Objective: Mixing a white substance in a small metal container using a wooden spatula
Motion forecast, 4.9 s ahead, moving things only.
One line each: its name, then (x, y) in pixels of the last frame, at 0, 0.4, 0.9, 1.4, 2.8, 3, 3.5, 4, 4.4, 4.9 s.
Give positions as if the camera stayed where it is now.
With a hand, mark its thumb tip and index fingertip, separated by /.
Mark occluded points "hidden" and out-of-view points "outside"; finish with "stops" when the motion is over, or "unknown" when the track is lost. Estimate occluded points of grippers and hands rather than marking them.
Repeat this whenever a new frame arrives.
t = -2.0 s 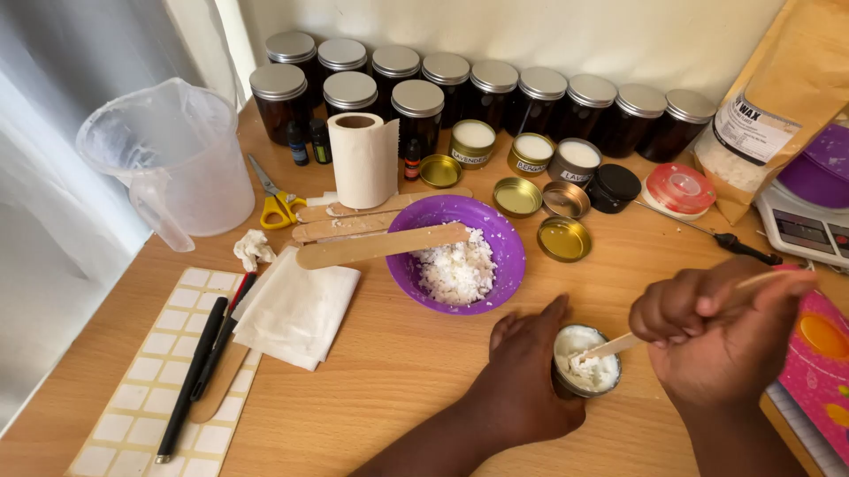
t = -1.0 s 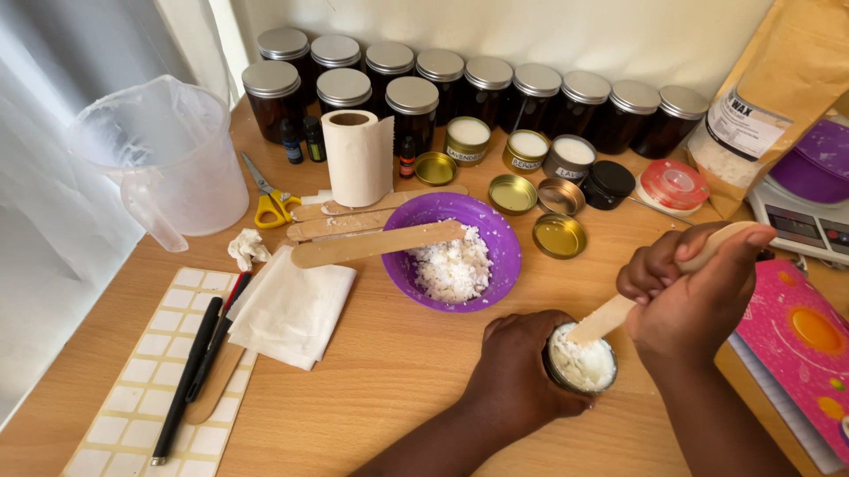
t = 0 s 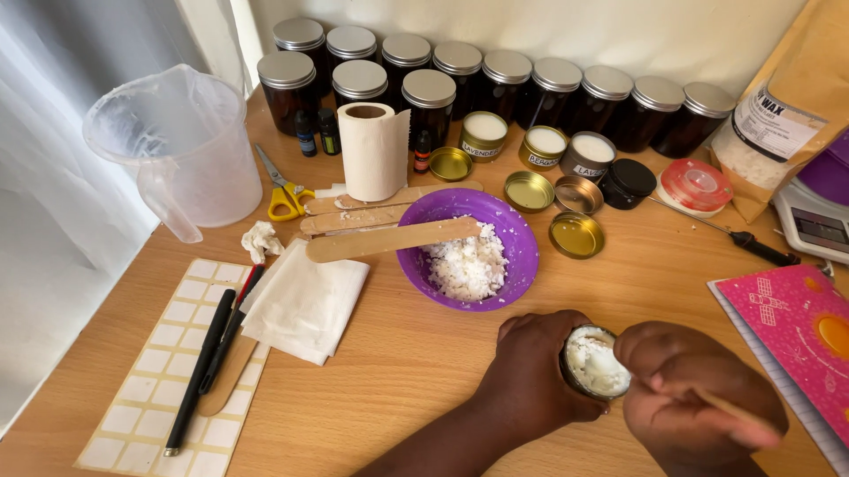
light wooden spatula: (679, 386) (699, 299) (743, 346) (690, 388) (677, 346) (694, 292) (750, 363) (709, 411) (737, 395) (682, 388)
left hand: (602, 413)/(590, 345) (601, 412)/(591, 339) (595, 418)/(588, 294) (604, 407)/(594, 337) (604, 402)/(592, 348) (603, 407)/(600, 344) (604, 403)/(583, 303) (598, 406)/(586, 325) (603, 410)/(595, 331) (600, 412)/(601, 347)
right hand: (756, 446)/(664, 388) (837, 275)/(726, 286) outside/(778, 351) (769, 448)/(683, 391) (761, 389)/(665, 360) (822, 257)/(719, 275) outside/(764, 369) outside/(695, 414) (838, 470)/(728, 399) (756, 446)/(660, 388)

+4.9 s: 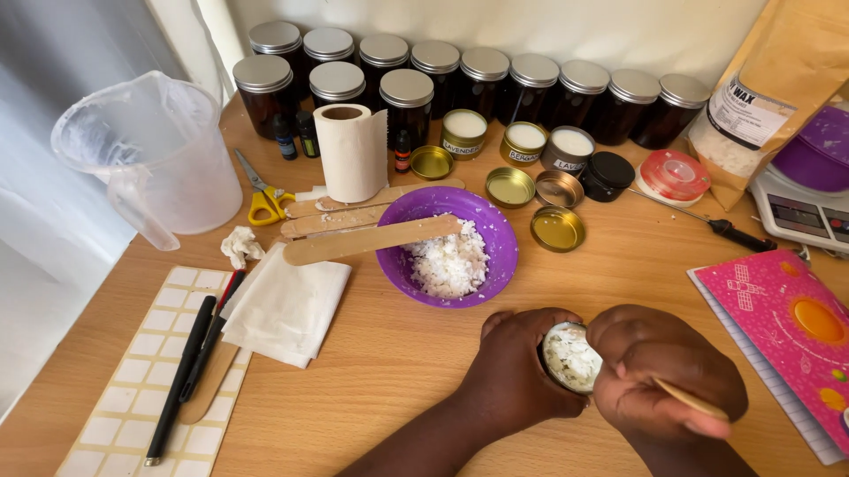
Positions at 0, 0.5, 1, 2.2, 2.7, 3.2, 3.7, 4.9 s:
light wooden spatula: (650, 376) (629, 302) (642, 282) (699, 356) (631, 352) (688, 306) (700, 361) (713, 309)
left hand: (581, 404)/(581, 339) (578, 404)/(576, 330) (577, 406)/(566, 305) (584, 405)/(572, 331) (576, 405)/(579, 351) (569, 391)/(550, 281) (578, 399)/(575, 332) (597, 392)/(587, 340)
right hand: (717, 430)/(632, 377) (705, 298)/(621, 313) (741, 226)/(659, 263) (823, 405)/(702, 357) (667, 378)/(608, 358) (818, 282)/(708, 297) (815, 410)/(701, 358) outside/(765, 309)

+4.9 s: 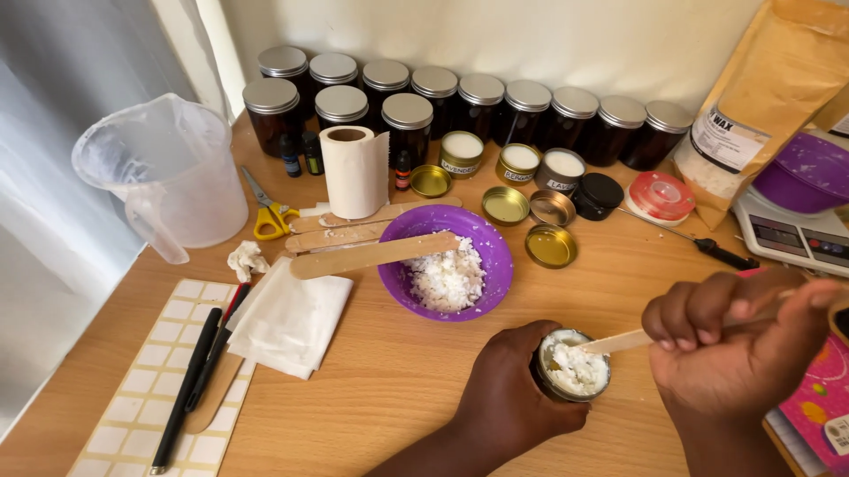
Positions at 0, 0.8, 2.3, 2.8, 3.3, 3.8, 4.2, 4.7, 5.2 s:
small metal tin with white wax: (572, 367) (469, 222) (437, 235) (435, 239) (423, 229) (437, 231) (434, 227) (432, 231) (441, 237)
light wooden spatula: (690, 325) (608, 225) (539, 314) (486, 361) (560, 300) (578, 292) (558, 289) (534, 307) (510, 327)
left hand: (586, 405)/(576, 354) (449, 249)/(483, 177) (442, 255)/(471, 211) (450, 264)/(467, 207) (404, 245)/(446, 193) (408, 249)/(449, 189) (409, 247)/(444, 183) (402, 246)/(441, 189) (420, 257)/(453, 200)
right hand: (829, 291)/(737, 325) (616, 209)/(584, 221) (525, 301)/(505, 300) (474, 358)/(440, 340) (547, 298)/(537, 297) (579, 280)/(561, 294) (555, 280)/(530, 283) (523, 315)/(501, 285) (501, 331)/(470, 305)

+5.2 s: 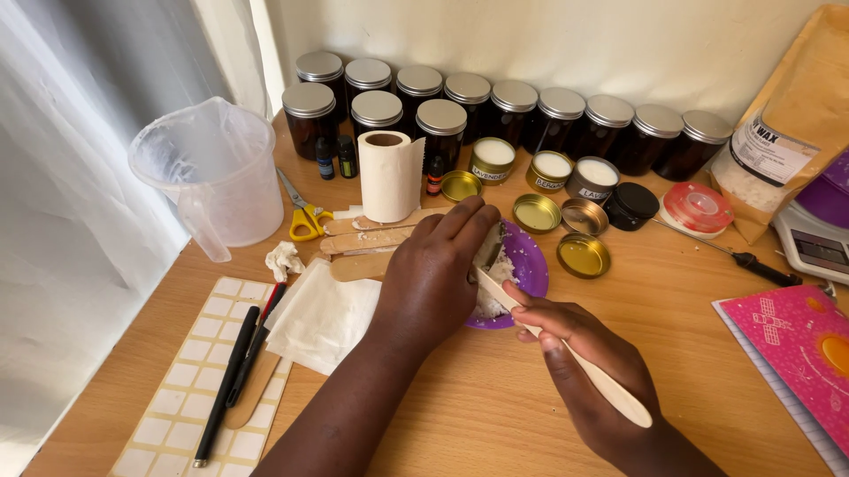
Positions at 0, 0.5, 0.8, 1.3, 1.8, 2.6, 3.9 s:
small metal tin with white wax: (483, 246) (473, 247) (469, 255) (433, 218) (568, 404) (559, 393) (559, 393)
light wooden spatula: (557, 341) (533, 347) (536, 349) (591, 297) (580, 275) (562, 292) (504, 335)
tan wooden spatula: (369, 266) (369, 266) (369, 266) (369, 266) (369, 266) (410, 259) (433, 261)
left hand: (459, 266)/(495, 209) (466, 276)/(484, 211) (471, 283)/(480, 230) (439, 252)/(420, 185) (547, 438)/(561, 387) (395, 248)/(391, 269) (393, 259)/(440, 285)
right hand: (549, 344)/(515, 316) (527, 370)/(493, 336) (539, 372)/(496, 344) (587, 299)/(564, 275) (599, 292)/(592, 269) (554, 306)/(554, 284) (504, 359)/(497, 349)

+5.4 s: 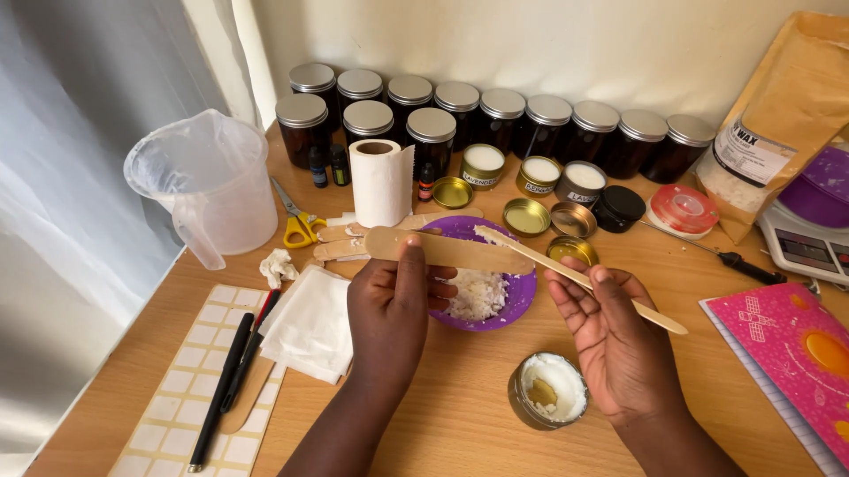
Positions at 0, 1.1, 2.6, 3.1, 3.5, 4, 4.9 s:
light wooden spatula: (578, 278) (584, 293) (617, 277) (610, 298) (601, 276) (601, 274) (584, 301)
tan wooden spatula: (450, 252) (435, 259) (443, 272) (406, 250) (436, 265) (445, 263) (390, 266)
left hand: (412, 239)/(448, 273) (398, 243)/(428, 249) (397, 246)/(432, 259) (365, 236)/(399, 240) (390, 242)/(429, 255) (405, 247)/(437, 253) (381, 248)/(384, 295)
right hand: (601, 275)/(596, 277) (596, 277)/(566, 284) (625, 269)/(633, 270) (607, 292)/(619, 292) (614, 276)/(622, 278) (629, 267)/(606, 257) (593, 308)/(575, 289)

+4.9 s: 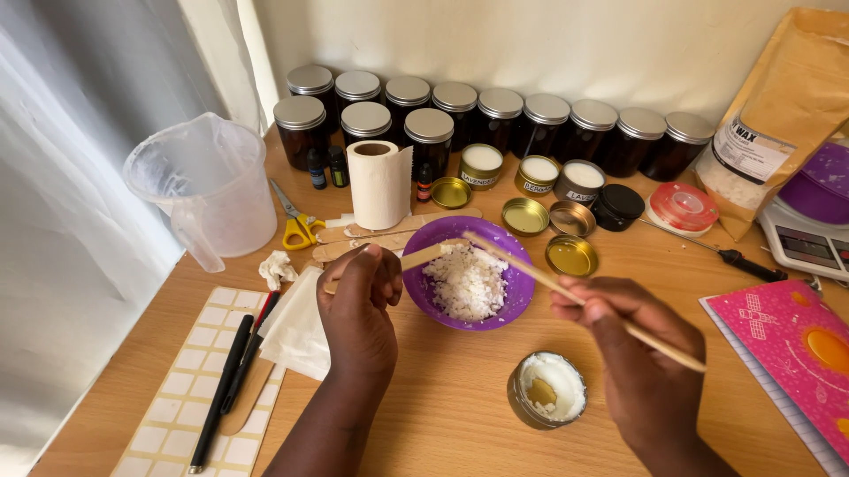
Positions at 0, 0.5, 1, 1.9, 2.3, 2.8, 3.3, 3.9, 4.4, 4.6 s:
light wooden spatula: (581, 301) (540, 316) (547, 309) (563, 295) (583, 283) (616, 282) (593, 280) (598, 279) (609, 273) (583, 293)
tan wooden spatula: (387, 268) (398, 264) (392, 277) (414, 262) (438, 291) (408, 268) (420, 260) (418, 237) (443, 268) (436, 268)
left hand: (377, 250)/(381, 297) (336, 261)/(332, 293) (352, 269)/(350, 306) (307, 251)/(329, 288) (408, 268)/(402, 320) (355, 246)/(359, 295) (347, 218)/(379, 230) (414, 235)/(405, 222) (441, 289)/(450, 320) (412, 303)/(455, 321)
right hand: (590, 309)/(572, 289) (547, 329)/(528, 312) (553, 321)/(533, 297) (563, 312)/(547, 292) (621, 277)/(586, 265) (651, 273)/(624, 268) (616, 284)/(592, 260) (620, 285)/(596, 263) (624, 281)/(651, 262) (577, 312)/(605, 282)

